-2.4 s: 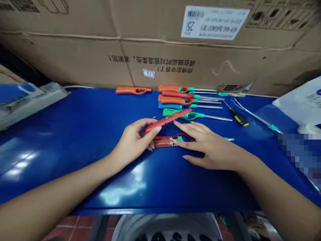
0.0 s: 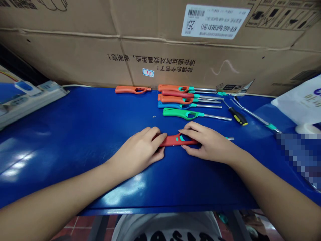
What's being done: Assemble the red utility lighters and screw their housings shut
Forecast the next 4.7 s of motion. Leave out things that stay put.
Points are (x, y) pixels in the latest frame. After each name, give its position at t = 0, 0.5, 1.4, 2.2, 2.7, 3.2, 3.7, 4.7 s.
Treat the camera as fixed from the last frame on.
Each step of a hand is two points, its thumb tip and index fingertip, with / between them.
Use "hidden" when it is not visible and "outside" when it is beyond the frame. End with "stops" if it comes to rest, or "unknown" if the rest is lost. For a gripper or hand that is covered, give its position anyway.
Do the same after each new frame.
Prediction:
red utility lighter: (177, 140) (177, 142) (180, 135) (179, 144) (177, 152) (178, 145) (178, 136) (172, 125)
red lighter housing cover: (173, 140) (173, 142) (175, 135) (175, 144) (174, 152) (174, 145) (173, 136) (167, 127)
teal lighter collar: (227, 139) (229, 139) hidden (228, 134) (225, 142) hidden hidden (206, 118)
left hand: (162, 147)/(166, 138) (166, 147)/(167, 140) (166, 143)/(168, 136) (171, 141)/(175, 141) (173, 163)/(172, 150) (170, 154)/(169, 147) (166, 145)/(167, 138) (159, 134)/(158, 130)
right hand: (184, 147)/(176, 133) (184, 146)/(176, 138) (197, 135)/(191, 132) (183, 153)/(178, 138) (181, 158)/(173, 148) (186, 149)/(184, 146) (191, 138)/(189, 135) (204, 124)/(201, 116)

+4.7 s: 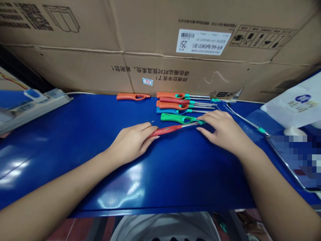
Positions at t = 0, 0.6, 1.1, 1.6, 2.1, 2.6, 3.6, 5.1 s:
red utility lighter: (170, 129) (171, 136) (170, 139) (170, 147) (170, 145) (171, 144) (172, 139) (174, 144)
red lighter housing cover: (165, 131) (166, 137) (164, 140) (164, 147) (163, 146) (165, 145) (166, 138) (169, 144)
teal lighter collar: (201, 123) (188, 134) (186, 138) (185, 145) (185, 143) (186, 142) (192, 136) hidden
left hand: (157, 137)/(156, 134) (160, 143)/(162, 137) (165, 146)/(157, 151) (164, 154)/(160, 156) (164, 152)/(158, 156) (161, 150)/(164, 144) (164, 144)/(164, 134) (167, 149)/(170, 141)
right hand: (198, 127)/(196, 121) (189, 138)/(183, 135) (186, 139)/(184, 135) (186, 147)/(184, 146) (185, 146)/(182, 142) (184, 144)/(181, 144) (191, 138)/(189, 138) (178, 146)/(181, 147)

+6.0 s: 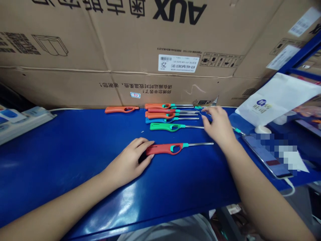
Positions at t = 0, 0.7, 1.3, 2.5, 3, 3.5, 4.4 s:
black and yellow screwdriver: (207, 116) (216, 112) (173, 130) (169, 132) (171, 131) (182, 130) (186, 130)
small metal screw: hidden hidden hidden (142, 133) (144, 134) (146, 142) (151, 148)
left hand: (152, 155)/(156, 144) (153, 157)/(159, 149) (153, 157)/(159, 146) (142, 141)/(143, 135) (141, 141)/(143, 135) (152, 148)/(151, 140) (152, 150)/(153, 150)
right hand: (203, 116)/(201, 111) (214, 110)/(214, 106) (169, 128)/(168, 129) (167, 131)/(166, 130) (171, 128)/(169, 128) (187, 122)/(181, 125) (191, 122)/(186, 126)

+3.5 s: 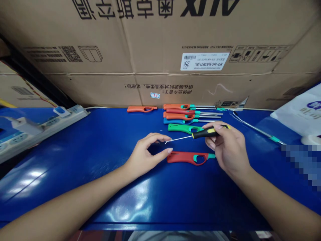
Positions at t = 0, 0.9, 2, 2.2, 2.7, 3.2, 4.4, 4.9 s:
black and yellow screwdriver: (206, 133) (211, 134) (212, 140) (212, 141) (213, 145) (215, 134) (191, 144) (190, 145)
small metal screw: (166, 143) (171, 149) (175, 153) (175, 156) (176, 160) (174, 157) hidden hidden
left hand: (171, 149)/(171, 141) (173, 151)/(173, 151) (175, 156)/(177, 157) (176, 159)/(179, 159) (179, 164)/(181, 164) (180, 168)/(181, 155) (179, 173)/(181, 158) (179, 173)/(181, 159)
right hand: (212, 125)/(205, 128) (218, 125)/(212, 129) unknown

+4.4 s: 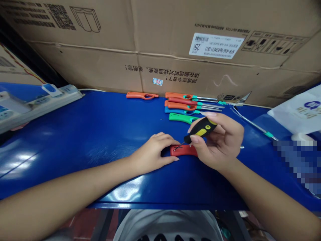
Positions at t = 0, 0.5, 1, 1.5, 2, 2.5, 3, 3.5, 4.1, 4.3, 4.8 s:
black and yellow screwdriver: (199, 129) (198, 130) (196, 131) (198, 132) (195, 131) (195, 134) (198, 128) (194, 127) (195, 128) (195, 130) (194, 133)
right hand: (189, 137)/(210, 115) (188, 139)/(207, 117) (187, 140)/(205, 120) (187, 142)/(207, 121) (185, 141)/(205, 121) (186, 144)/(198, 121) (189, 138)/(200, 115) (189, 138)/(198, 113) (188, 138)/(198, 111) (192, 138)/(196, 112) (194, 139)/(194, 115)

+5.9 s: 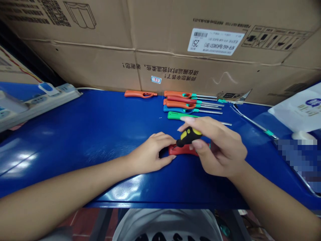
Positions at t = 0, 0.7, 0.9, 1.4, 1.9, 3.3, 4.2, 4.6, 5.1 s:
black and yellow screwdriver: (189, 136) (190, 135) (193, 138) (190, 137) (197, 138) (193, 132) (198, 135) (197, 135) (191, 131)
right hand: (194, 142)/(185, 119) (191, 140)/(185, 120) (198, 144)/(185, 124) (193, 143)/(184, 124) (194, 140)/(188, 125) (189, 140)/(187, 120) (190, 139)/(188, 121) (193, 141)/(189, 120) (199, 134)/(186, 119)

